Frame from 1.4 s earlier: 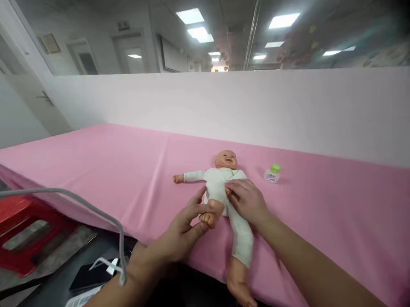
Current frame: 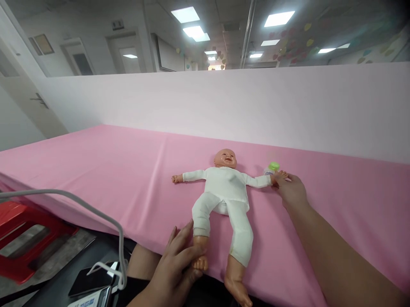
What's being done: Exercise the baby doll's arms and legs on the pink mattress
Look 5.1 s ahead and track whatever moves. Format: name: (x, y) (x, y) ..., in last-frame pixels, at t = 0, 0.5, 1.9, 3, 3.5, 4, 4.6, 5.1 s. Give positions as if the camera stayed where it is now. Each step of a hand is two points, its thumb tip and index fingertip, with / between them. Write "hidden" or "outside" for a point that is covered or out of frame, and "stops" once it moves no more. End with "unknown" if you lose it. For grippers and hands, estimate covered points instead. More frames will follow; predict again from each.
left hand: (196, 265)/(205, 249) (224, 241)/(228, 231) (200, 264)/(210, 246) (211, 253)/(220, 235) (205, 272)/(210, 256) (196, 252)/(206, 234) (218, 219)/(226, 212) (192, 268)/(200, 246)
right hand: (274, 172)/(280, 171) (232, 188)/(226, 180) (273, 174)/(276, 176) (258, 173)/(260, 165) (271, 179)/(273, 181) (274, 168)/(283, 164) (231, 191)/(222, 184) (274, 169)/(277, 169)

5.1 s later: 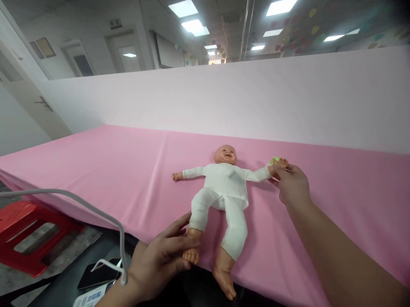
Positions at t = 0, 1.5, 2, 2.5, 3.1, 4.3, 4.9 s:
left hand: (190, 264)/(198, 243) (210, 208)/(214, 196) (195, 267)/(201, 244) (197, 260)/(206, 245) (217, 221)/(222, 210) (204, 261)/(214, 244) (222, 225)/(228, 215)
right hand: (275, 164)/(278, 165) (233, 186)/(227, 178) unknown

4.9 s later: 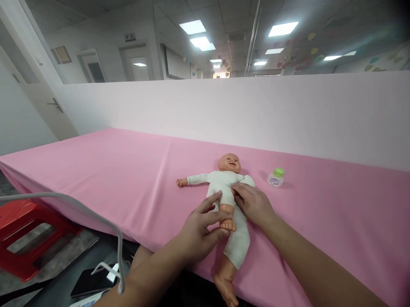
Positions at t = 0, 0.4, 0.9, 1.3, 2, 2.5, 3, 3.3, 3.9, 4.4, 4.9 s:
left hand: (227, 232)/(233, 222) (204, 266)/(214, 249) (196, 282)/(203, 262) (187, 199)/(187, 192) (185, 188)/(180, 186) (192, 178)/(188, 178) (190, 172)/(188, 170) (209, 170)/(211, 167) (220, 183)/(225, 178) (186, 168)/(187, 167) (192, 163)/(194, 164)
right hand: (237, 194)/(230, 189) (270, 181)/(275, 177) (280, 190)/(292, 185) (265, 198)/(271, 186) (222, 288)/(219, 258) (253, 286)/(266, 247) unknown

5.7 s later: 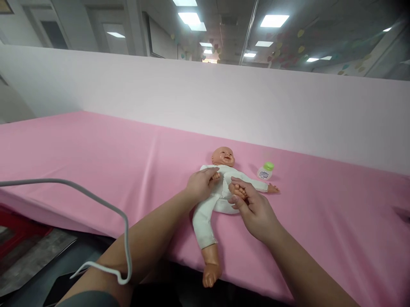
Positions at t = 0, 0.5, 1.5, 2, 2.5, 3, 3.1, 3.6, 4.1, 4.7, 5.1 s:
left hand: (216, 179)/(220, 170) (186, 156)/(188, 159) (217, 176)/(220, 168) (217, 178)/(222, 171) (183, 158)/(184, 162) (188, 157)/(188, 159) (198, 160)/(198, 158) (218, 180)/(221, 173) unknown
right hand: (235, 196)/(232, 182) (261, 260)/(256, 238) (249, 210)/(246, 198) (238, 193)/(241, 176) (245, 260)/(240, 238) (243, 276)/(236, 255) (246, 269)/(239, 249) (248, 198)/(243, 198) (254, 230)/(250, 220) (244, 286)/(239, 269) (247, 268)/(244, 251)

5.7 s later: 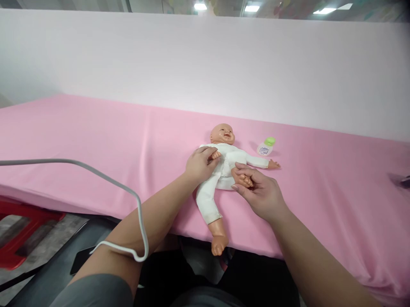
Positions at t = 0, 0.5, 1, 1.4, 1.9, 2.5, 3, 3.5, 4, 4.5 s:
left hand: (217, 159)/(220, 151) (192, 138)/(194, 142) (172, 143)/(176, 145) (194, 137)/(196, 139) (221, 163)/(224, 159) (182, 138)/(185, 142) (180, 140)/(183, 142) (220, 162)/(222, 162) (213, 158)/(214, 153) unknown
right hand: (235, 186)/(234, 174) (247, 235)/(244, 219) (244, 243)/(236, 231) (247, 231)/(244, 219) (237, 190)/(236, 175) (246, 241)/(240, 225) (240, 246)/(232, 233) (237, 196)/(235, 182) (239, 215)/(235, 203) (241, 252)/(232, 244)

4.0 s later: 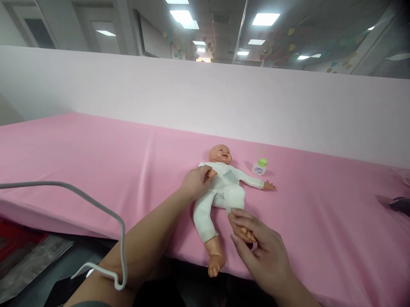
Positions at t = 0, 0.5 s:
right hand: (236, 235)/(232, 222) (239, 278)/(230, 268)

